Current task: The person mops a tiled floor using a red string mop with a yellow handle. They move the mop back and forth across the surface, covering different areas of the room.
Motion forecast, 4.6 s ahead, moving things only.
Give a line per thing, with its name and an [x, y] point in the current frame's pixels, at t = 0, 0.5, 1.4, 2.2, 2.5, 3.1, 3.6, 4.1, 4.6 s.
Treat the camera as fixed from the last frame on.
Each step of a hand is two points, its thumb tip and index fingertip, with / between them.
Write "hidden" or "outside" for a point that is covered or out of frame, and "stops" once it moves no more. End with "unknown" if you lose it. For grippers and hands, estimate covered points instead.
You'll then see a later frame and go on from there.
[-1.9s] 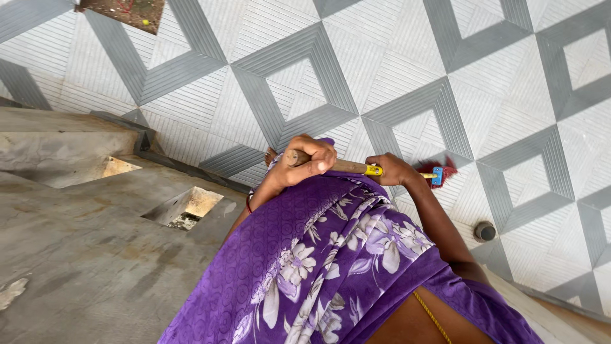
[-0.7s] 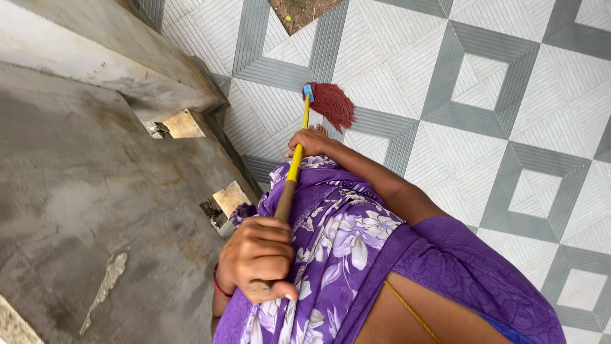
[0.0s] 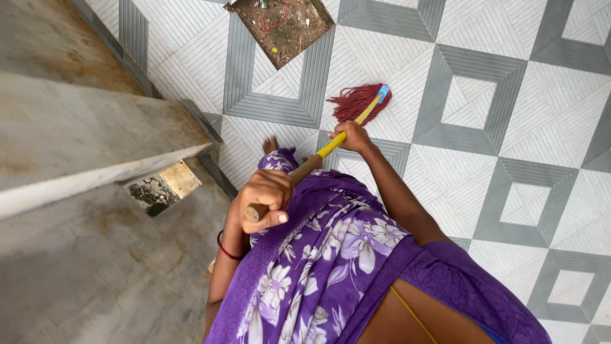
red string mop with yellow handle: [333, 145] [292, 71] outside outside outside outside outside outside outside
left hand: [287, 219]/[263, 212] [214, 29]/[199, 45] outside outside outside outside outside outside outside
right hand: [329, 137]/[345, 138] [293, 94]/[298, 88] outside outside outside outside outside outside outside

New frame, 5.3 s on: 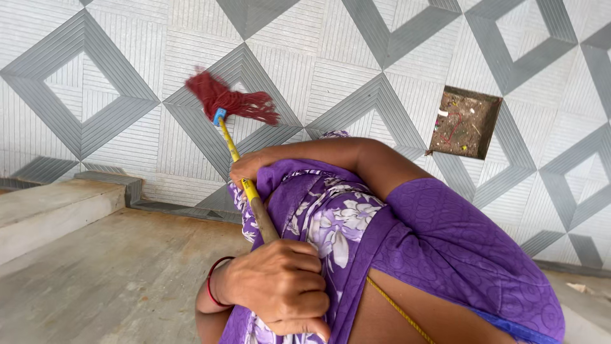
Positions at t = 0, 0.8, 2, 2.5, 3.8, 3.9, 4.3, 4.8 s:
red string mop with yellow handle: [237, 159] [303, 39] [231, 36] [249, 91] [245, 165] [236, 165] [276, 177] [298, 184]
left hand: [331, 343]/[300, 304] [277, 70]/[263, 94] outside [105, 79]/[103, 78] [165, 165]/[154, 167] [144, 177]/[132, 178] [187, 190]/[186, 186] [224, 195]/[219, 194]
right hand: [253, 190]/[252, 184] [300, 69]/[302, 63] [227, 75]/[233, 71] [248, 106]/[251, 101] [219, 136]/[215, 153] [211, 144]/[205, 160] [253, 162]/[244, 172] [269, 163]/[265, 178]

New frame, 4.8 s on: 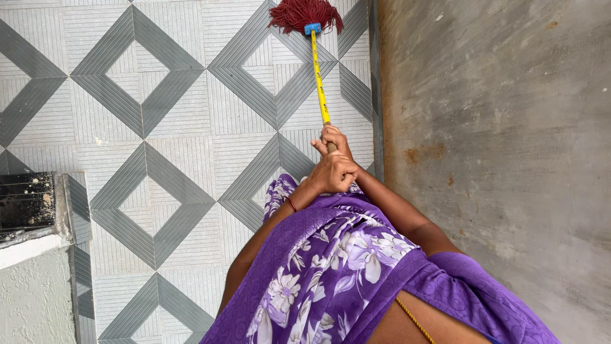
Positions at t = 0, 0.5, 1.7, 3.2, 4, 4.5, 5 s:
red string mop with yellow handle: [324, 108] [336, 126] [334, 0] outside outside outside outside
left hand: [349, 173]/[349, 177] [376, 209]/[371, 203] [370, 69]/[365, 64] outside outside outside outside
right hand: [312, 142]/[327, 143] [332, 169]/[346, 173] [330, 35]/[339, 45] outside outside outside outside

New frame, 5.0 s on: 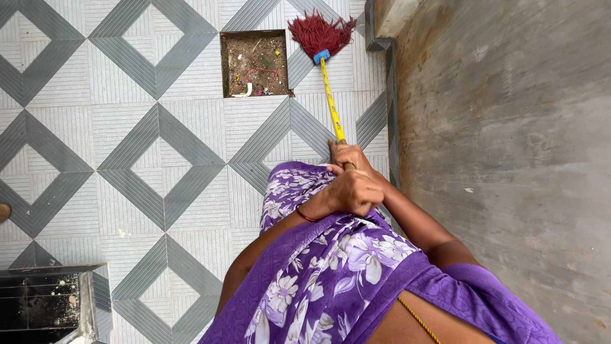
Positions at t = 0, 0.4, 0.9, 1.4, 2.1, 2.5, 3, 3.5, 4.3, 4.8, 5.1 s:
red string mop with yellow handle: [338, 127] [337, 120] [340, 33] [347, 29] outside outside outside outside outside outside outside
left hand: [369, 197]/[366, 201] [373, 198]/[363, 194] [362, 95]/[360, 97] [368, 92]/[368, 95] outside/[352, 0] outside outside outside outside outside outside
right hand: [325, 169]/[345, 167] [331, 160]/[344, 163] [332, 75]/[341, 76] [327, 75]/[342, 82] outside outside outside outside outside outside outside

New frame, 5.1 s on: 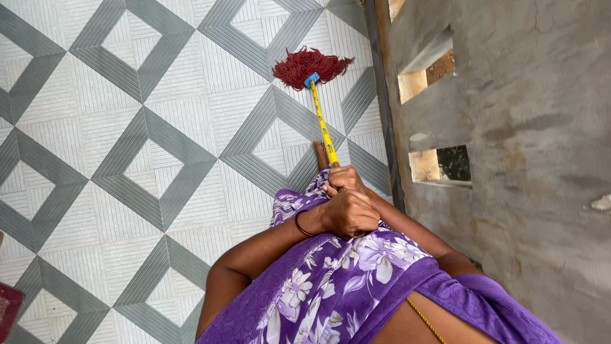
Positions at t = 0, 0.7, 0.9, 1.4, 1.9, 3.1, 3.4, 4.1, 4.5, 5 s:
red string mop with yellow handle: [329, 150] [316, 51] [320, 49] outside outside outside outside [298, 57] [279, 43] outside
left hand: [369, 229]/[362, 227] [337, 125]/[337, 127] [352, 114]/[348, 114] [320, 24]/[320, 27] outside outside outside outside outside outside
right hand: [323, 185]/[343, 186] [308, 104]/[323, 103] [312, 98]/[327, 100] [291, 11]/[305, 16] outside outside outside [301, 108]/[299, 92] [291, 90]/[288, 87] [282, 3]/[276, 7]

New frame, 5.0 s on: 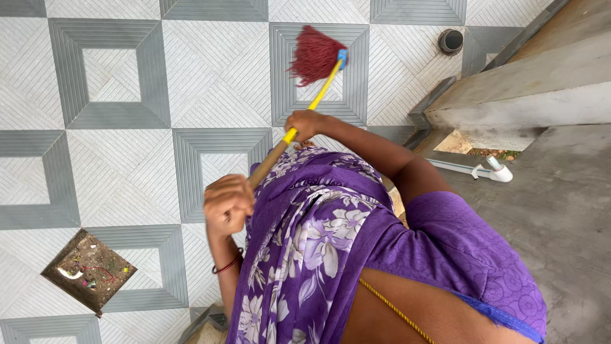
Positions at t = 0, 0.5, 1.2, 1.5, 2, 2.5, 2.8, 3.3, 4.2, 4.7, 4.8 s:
red string mop with yellow handle: [290, 136] [334, 126] [202, 270] [192, 255] [216, 218] [277, 118] [286, 133] [219, 273] [222, 317] [221, 267] [219, 259]
left hand: [240, 192]/[249, 206] [245, 177]/[252, 190] outside [243, 303]/[236, 318] [218, 328]/[225, 330] [268, 173]/[272, 173] [298, 191]/[299, 186] outside outside outside outside
right hand: [296, 140]/[291, 136] [338, 129]/[338, 125] [213, 259]/[224, 242] [204, 252]/[209, 234] [237, 203]/[234, 199] [275, 117]/[287, 109] [285, 129]/[295, 122] [226, 253]/[239, 239] [252, 280]/[238, 269] [249, 220]/[243, 222] [248, 218]/[242, 215]

